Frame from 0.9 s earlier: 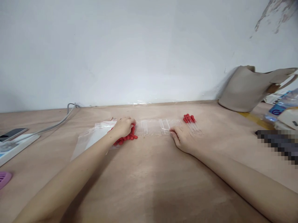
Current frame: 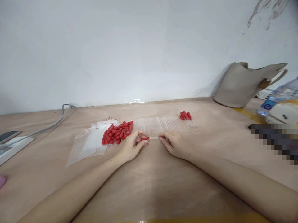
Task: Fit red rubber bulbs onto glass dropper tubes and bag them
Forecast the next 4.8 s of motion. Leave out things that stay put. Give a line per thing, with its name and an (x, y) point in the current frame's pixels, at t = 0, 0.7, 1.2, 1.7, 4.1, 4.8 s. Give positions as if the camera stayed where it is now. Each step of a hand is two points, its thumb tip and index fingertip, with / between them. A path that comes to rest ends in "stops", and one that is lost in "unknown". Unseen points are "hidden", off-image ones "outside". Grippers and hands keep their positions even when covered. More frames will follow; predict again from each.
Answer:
red rubber bulb: (145, 139) (148, 143) (147, 142) (147, 145) (182, 116) hidden
left hand: (147, 141)/(145, 137) (150, 145)/(152, 147) (150, 144)/(151, 142) (151, 146)/(151, 146) (133, 131)/(130, 131) (120, 135)/(121, 135)
right hand: (162, 139)/(159, 139) (161, 142)/(155, 144) (162, 142)/(158, 142) (161, 143)/(160, 146) unknown

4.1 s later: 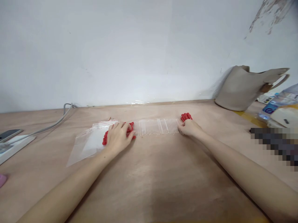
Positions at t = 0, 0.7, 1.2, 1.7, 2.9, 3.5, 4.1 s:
red rubber bulb: hidden (122, 132) (148, 142) (147, 139) (147, 142) (149, 144) (149, 145)
clear glass dropper tube: hidden (169, 128) (163, 132) (158, 139) (158, 141) (158, 144) (157, 145)
left hand: (135, 132)/(131, 132) (121, 135)/(122, 136) (147, 143)/(152, 141) (150, 139)/(152, 139) (151, 144)/(152, 143) (152, 146)/(153, 145) (152, 146)/(154, 145)

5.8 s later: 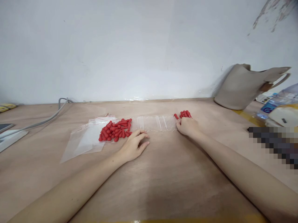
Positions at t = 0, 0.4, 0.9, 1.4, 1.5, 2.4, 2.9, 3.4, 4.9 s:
red rubber bulb: hidden hidden (131, 128) (148, 136) (148, 137) (149, 144) (146, 138) (148, 141) (179, 116)
clear glass dropper tube: hidden hidden (167, 121) (158, 134) (158, 134) (157, 142) (157, 137) (157, 140) (183, 121)
left hand: (148, 142)/(150, 139) (138, 133)/(136, 132) (135, 129)/(135, 130) (150, 141)/(145, 142) (150, 141)/(146, 142) (151, 145)/(153, 145) (150, 140)/(152, 137) (151, 143)/(153, 141) (149, 142)/(151, 141)
right hand: (178, 121)/(179, 124) (177, 119)/(179, 120) (171, 126)/(167, 124) (165, 137)/(162, 137) (165, 137)/(162, 137) (162, 140)/(161, 143) (162, 138)/(161, 139) (161, 140)/(160, 142) (182, 120)/(186, 126)

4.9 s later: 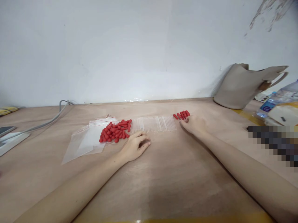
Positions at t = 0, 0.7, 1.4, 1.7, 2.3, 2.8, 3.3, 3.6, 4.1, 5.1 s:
red rubber bulb: hidden hidden hidden (126, 127) (135, 126) (144, 136) (147, 135) (147, 136) (149, 142) (146, 141)
clear glass dropper tube: hidden hidden (171, 125) (156, 137) (156, 139) (156, 135) (155, 135) (156, 136) (157, 141) (156, 140)
left hand: (149, 143)/(151, 142) (150, 143)/(151, 143) (138, 129)/(138, 128) (130, 126)/(130, 123) (138, 128)/(137, 127) (148, 138)/(146, 137) (148, 137)/(148, 135) (149, 138)/(150, 136) (151, 143)/(152, 144) (151, 142)/(152, 141)
right hand: (182, 121)/(186, 126) (177, 120)/(182, 125) (172, 126)/(173, 126) (165, 138)/(166, 139) (161, 138)/(163, 140) (163, 135)/(158, 136) (162, 136)/(157, 137) (161, 137)/(157, 138) (162, 139)/(158, 142) (159, 140)/(158, 143)

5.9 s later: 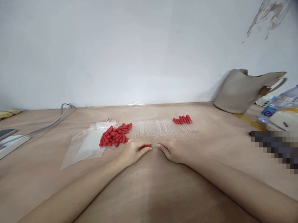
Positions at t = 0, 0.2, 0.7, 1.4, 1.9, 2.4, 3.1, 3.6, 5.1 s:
red rubber bulb: (147, 146) (147, 146) (172, 116) (179, 119) (179, 120) hidden hidden hidden hidden
clear glass dropper tube: (156, 146) (156, 146) (179, 121) (182, 124) hidden hidden hidden hidden hidden
red rubber bulb: hidden hidden hidden hidden hidden (124, 137) (130, 132) (147, 140) (148, 146)
clear glass dropper tube: hidden hidden hidden hidden hidden hidden (164, 129) (159, 138) (158, 145)
left hand: (151, 147)/(154, 145) (151, 147)/(154, 145) (148, 145)/(151, 138) (149, 145)/(150, 143) (149, 145)/(150, 144) (130, 143)/(129, 139) (132, 134)/(135, 133) (149, 142)/(144, 142) (152, 147)/(153, 146)
right hand: (158, 146)/(158, 150) (158, 146)/(159, 151) (179, 122)/(180, 126) (182, 124)/(186, 126) (176, 127)/(178, 130) (178, 128)/(180, 129) (170, 133)/(165, 131) (165, 139)/(161, 140) (162, 144)/(160, 147)

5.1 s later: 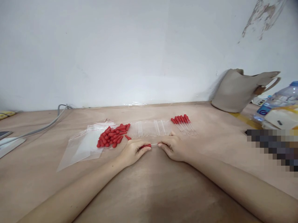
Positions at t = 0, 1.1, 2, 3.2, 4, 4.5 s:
red rubber bulb: (147, 146) (145, 146) (180, 117) stops
clear glass dropper tube: (156, 145) (154, 145) (185, 121) hidden hidden hidden
red rubber bulb: hidden hidden hidden (128, 136) (144, 140) (143, 141)
clear glass dropper tube: hidden hidden hidden (172, 127) (156, 137) (154, 139)
left hand: (150, 147)/(152, 146) (149, 148)/(150, 146) (147, 146)/(149, 144) (131, 139)/(131, 140) (146, 143)/(143, 144) (147, 143)/(143, 141)
right hand: (160, 144)/(158, 147) (156, 143)/(159, 149) (184, 122)/(188, 127) (176, 126)/(174, 126) (164, 139)/(160, 139) (159, 141)/(156, 141)

